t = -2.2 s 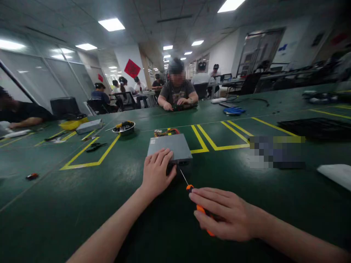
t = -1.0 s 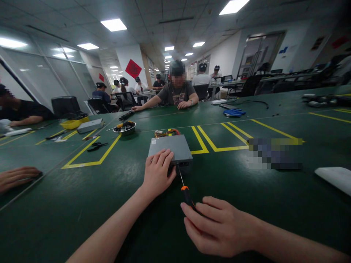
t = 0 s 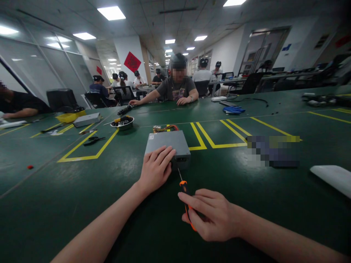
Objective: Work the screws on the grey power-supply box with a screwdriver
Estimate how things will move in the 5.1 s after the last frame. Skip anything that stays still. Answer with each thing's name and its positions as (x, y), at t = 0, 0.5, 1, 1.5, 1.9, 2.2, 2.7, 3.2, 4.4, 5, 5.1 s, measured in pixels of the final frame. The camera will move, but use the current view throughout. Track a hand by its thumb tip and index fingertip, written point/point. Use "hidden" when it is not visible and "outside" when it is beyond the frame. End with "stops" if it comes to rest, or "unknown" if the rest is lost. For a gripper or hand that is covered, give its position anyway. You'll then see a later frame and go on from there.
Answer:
orange and black screwdriver: (185, 193) (183, 193) (183, 191) (183, 192) (182, 193) (186, 192) (186, 194) (201, 193) (189, 197) (195, 196) (194, 196)
right hand: (189, 213)/(188, 214) (188, 222)/(187, 217) (187, 215)/(179, 210) (190, 215)/(180, 209) (188, 212)/(179, 206) (186, 206)/(189, 210) (192, 205)/(182, 202) (203, 206)/(197, 200) (193, 234)/(184, 213) (197, 231)/(195, 218) (196, 231)/(193, 214)

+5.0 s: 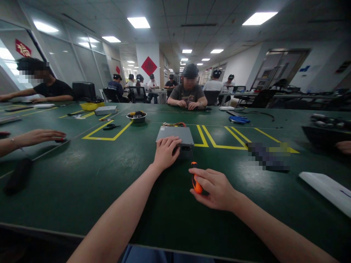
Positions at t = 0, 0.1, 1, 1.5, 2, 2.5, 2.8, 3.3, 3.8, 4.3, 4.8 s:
orange and black screwdriver: (195, 169) (195, 170) (198, 171) (199, 171) (196, 170) (193, 171) (195, 171) (194, 170) (198, 171) (188, 171) (183, 171)
right hand: (194, 192)/(193, 184) (193, 192)/(192, 181) (198, 189)/(196, 185) (198, 189)/(198, 184) (195, 195)/(194, 180) (192, 196)/(188, 182) (193, 194)/(195, 184) (193, 193)/(192, 178) (196, 190)/(196, 180) (189, 192)/(187, 180) (185, 196)/(178, 182)

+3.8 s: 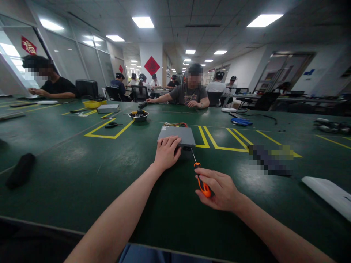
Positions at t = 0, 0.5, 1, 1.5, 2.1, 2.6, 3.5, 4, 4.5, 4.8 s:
orange and black screwdriver: (199, 172) (189, 171) (184, 171) (185, 170) (184, 171) (185, 170) stops
right hand: (197, 191)/(197, 181) (190, 192)/(188, 180) (185, 196)/(178, 182) (186, 195)/(179, 181) (185, 197)/(181, 182) (186, 194)/(181, 181) (188, 193)/(183, 178) (187, 194)/(185, 178) (187, 196)/(185, 179) (189, 194)/(183, 178)

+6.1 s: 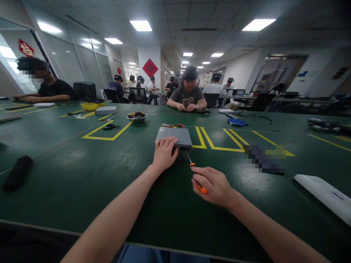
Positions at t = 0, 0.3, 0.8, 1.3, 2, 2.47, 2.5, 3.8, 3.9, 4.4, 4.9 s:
right hand: (194, 180)/(193, 179) (199, 179)/(197, 178) (192, 187)/(188, 175) (193, 190)/(189, 175) (193, 193)/(189, 180) (195, 192)/(191, 184) (195, 192)/(193, 184) (192, 193)/(187, 182) (194, 191)/(187, 181) (192, 192)/(189, 179) (194, 187)/(190, 177)

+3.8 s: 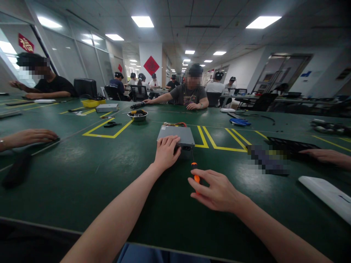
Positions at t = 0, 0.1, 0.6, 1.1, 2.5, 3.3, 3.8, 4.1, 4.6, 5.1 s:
orange and black screwdriver: (195, 169) (195, 169) (194, 169) (195, 169) (194, 168) (191, 167) (188, 166) (186, 166) stops
right hand: (195, 193)/(189, 182) (197, 192)/(190, 181) (195, 192)/(191, 179) (196, 187)/(193, 177) (193, 179)/(193, 174) (191, 177)/(189, 175) (187, 188)/(185, 175) (189, 189)/(182, 174) (190, 188)/(182, 177) (187, 189)/(184, 179)

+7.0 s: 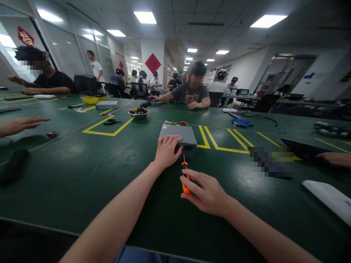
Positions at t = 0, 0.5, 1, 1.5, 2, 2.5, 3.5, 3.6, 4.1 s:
orange and black screwdriver: (185, 169) (187, 169) (187, 169) (188, 169) (199, 169) (201, 169) (203, 170) stops
right hand: (185, 195)/(181, 180) (185, 196)/(185, 179) (187, 196)/(182, 177) (187, 195)/(187, 178) (201, 189)/(198, 176) (203, 188)/(200, 176) (196, 178)/(205, 175) (200, 177)/(204, 176) (203, 177)/(205, 175)

